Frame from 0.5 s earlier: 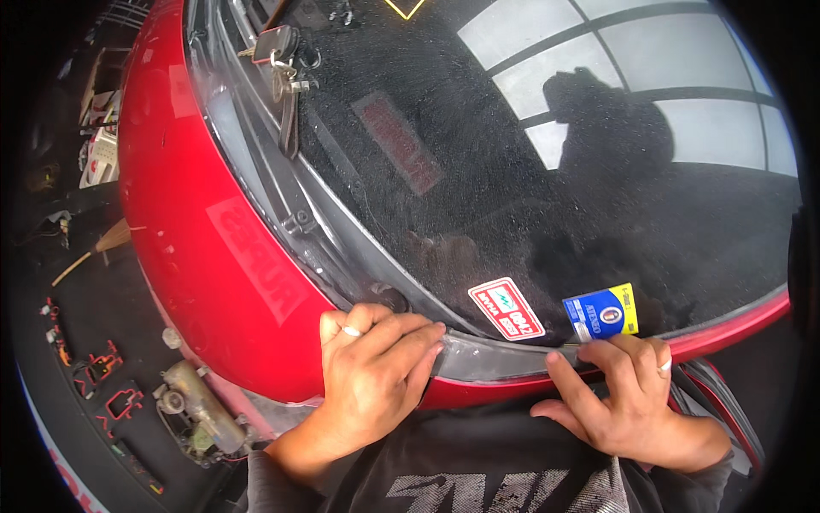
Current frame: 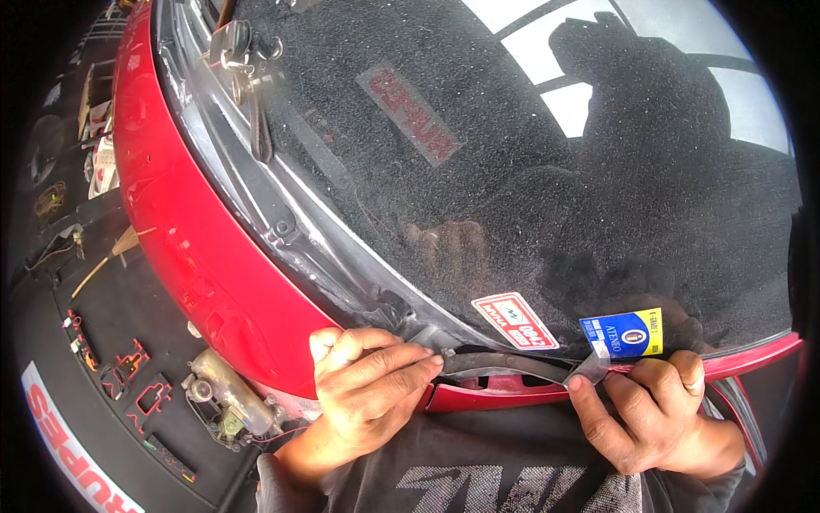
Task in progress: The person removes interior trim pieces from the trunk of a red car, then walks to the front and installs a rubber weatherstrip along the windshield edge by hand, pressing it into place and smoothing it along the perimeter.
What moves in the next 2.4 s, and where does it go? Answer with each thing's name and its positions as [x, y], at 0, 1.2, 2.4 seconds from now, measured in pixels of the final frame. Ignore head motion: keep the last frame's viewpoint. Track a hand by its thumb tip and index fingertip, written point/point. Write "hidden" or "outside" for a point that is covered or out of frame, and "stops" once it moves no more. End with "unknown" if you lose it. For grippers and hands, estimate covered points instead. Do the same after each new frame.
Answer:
gray rubber weatherstrip: [505, 364] [491, 368] [522, 356]
left hand: [427, 369]/[432, 364] [428, 351]/[429, 342] [468, 333]/[446, 321]
right hand: [597, 416]/[578, 382] [572, 404]/[568, 382] [617, 370]/[597, 343]

